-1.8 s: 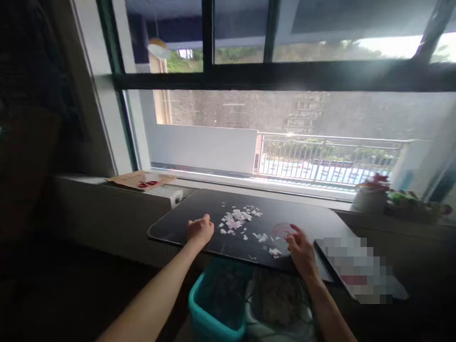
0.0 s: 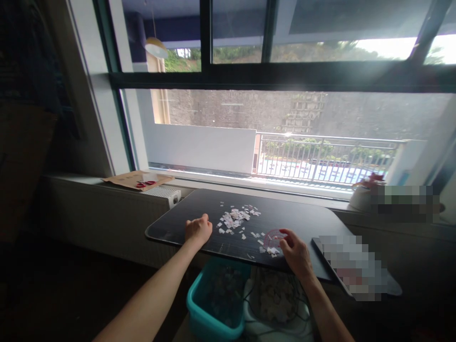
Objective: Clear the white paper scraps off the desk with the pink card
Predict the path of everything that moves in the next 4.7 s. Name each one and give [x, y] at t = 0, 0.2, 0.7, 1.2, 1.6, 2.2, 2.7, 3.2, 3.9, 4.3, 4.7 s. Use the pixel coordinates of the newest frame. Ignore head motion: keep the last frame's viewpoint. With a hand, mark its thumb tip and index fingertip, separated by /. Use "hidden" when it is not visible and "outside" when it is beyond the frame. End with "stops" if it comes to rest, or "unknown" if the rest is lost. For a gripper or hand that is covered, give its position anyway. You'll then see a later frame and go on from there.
translucent pink protractor card: [274, 238] [274, 238] [270, 235] [271, 233] [270, 237] [270, 231] [271, 233] [268, 240] [287, 243] [296, 246] [298, 253]
right hand: [282, 239]/[279, 231] [282, 238]/[279, 231] [276, 236]/[274, 229] [278, 236]/[276, 229] [279, 239]/[276, 231] [277, 234]/[275, 226] [279, 236]/[277, 228] [279, 239]/[274, 233] [297, 244]/[293, 237] [307, 250]/[303, 242] [309, 258]/[305, 249]

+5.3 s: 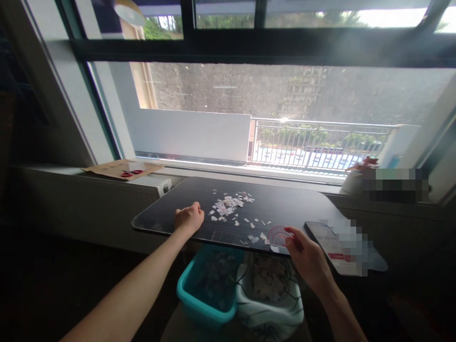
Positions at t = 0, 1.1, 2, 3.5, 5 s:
translucent pink protractor card: [279, 236] [280, 236] [280, 243] [279, 246] [263, 229]
right hand: [288, 238]/[285, 230] [290, 240]/[286, 231] [290, 243]/[286, 235] [292, 248]/[285, 238] [272, 228]/[267, 223]

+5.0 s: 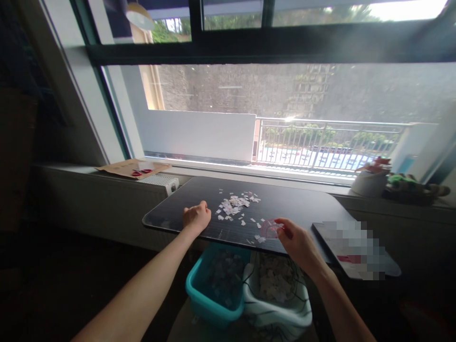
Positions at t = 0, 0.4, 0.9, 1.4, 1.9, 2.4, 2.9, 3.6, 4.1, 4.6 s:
translucent pink protractor card: [270, 229] [264, 232] [264, 234] [258, 237] [246, 240] [245, 238] [283, 219] [276, 222] [277, 227] [273, 227]
small cluster of white paper scraps: [261, 236] [257, 238] [254, 240] [252, 239] [252, 234] [257, 230] [261, 223] [262, 225] [265, 228] [265, 231]
right hand: [279, 229]/[274, 223] [274, 232]/[269, 224] [274, 236]/[271, 228] [266, 243]/[264, 234] [257, 245]/[253, 238] [255, 243]/[251, 235] [293, 223]/[290, 217] [286, 223]/[280, 220] [287, 227]/[282, 226] [284, 228]/[277, 227]

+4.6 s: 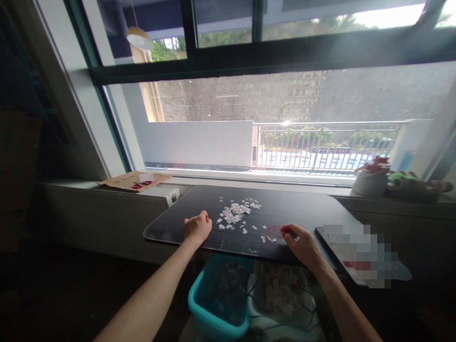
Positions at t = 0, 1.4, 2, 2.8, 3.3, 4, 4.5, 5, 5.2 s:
translucent pink protractor card: [275, 233] [276, 233] [280, 233] [276, 232] [280, 234] [283, 233] [283, 247] [281, 247] [283, 255]
small cluster of white paper scraps: [268, 237] [268, 237] [272, 240] [272, 239] [272, 241] [271, 242] [272, 247] [269, 249] [272, 255]
right hand: [286, 234]/[279, 233] [286, 234]/[280, 232] [290, 232]/[285, 230] [287, 232]/[280, 228] [290, 232]/[283, 229] [292, 233]/[287, 229] [296, 250]/[291, 248] [293, 251]/[287, 250] [295, 257]/[289, 256]

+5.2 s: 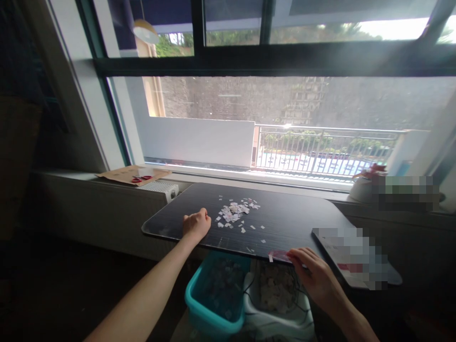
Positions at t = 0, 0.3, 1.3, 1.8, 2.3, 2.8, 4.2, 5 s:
translucent pink protractor card: [280, 256] [279, 256] [254, 246] [252, 250] [258, 235] [258, 223] [273, 234] [264, 239]
small cluster of white paper scraps: [269, 255] [269, 255] [252, 247] [252, 229] [252, 229] [252, 229] [267, 236] [263, 241]
right hand: [292, 258]/[286, 257] [293, 259]/[286, 258] [263, 249]/[257, 250] [264, 252]/[258, 252] [266, 238]/[261, 237] [266, 225]/[261, 225] [282, 229]/[274, 230] [274, 230]/[267, 231]

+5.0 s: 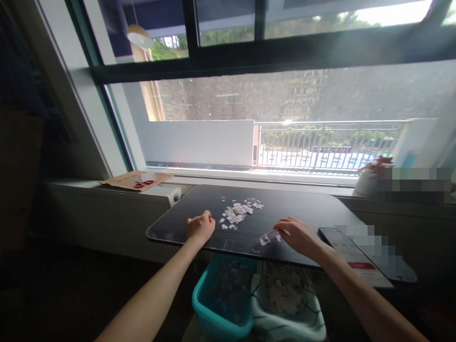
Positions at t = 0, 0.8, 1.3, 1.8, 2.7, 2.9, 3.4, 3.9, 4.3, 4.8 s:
translucent pink protractor card: [269, 237] [290, 240] [289, 248] [287, 243] [286, 251] [280, 234] [286, 241] [285, 247] [278, 235] [285, 249]
small cluster of white paper scraps: [268, 240] [273, 243] [273, 245] [270, 241] [267, 240] [267, 240] [272, 245] [271, 247] [271, 248] [272, 253]
right hand: [279, 228]/[272, 230] [300, 239]/[291, 235] [299, 247]/[291, 244] [298, 243]/[289, 239] [296, 245]/[286, 243] [291, 234]/[283, 229] [295, 239]/[287, 236] [296, 245]/[286, 242] [287, 233]/[279, 231] [294, 245]/[285, 243]

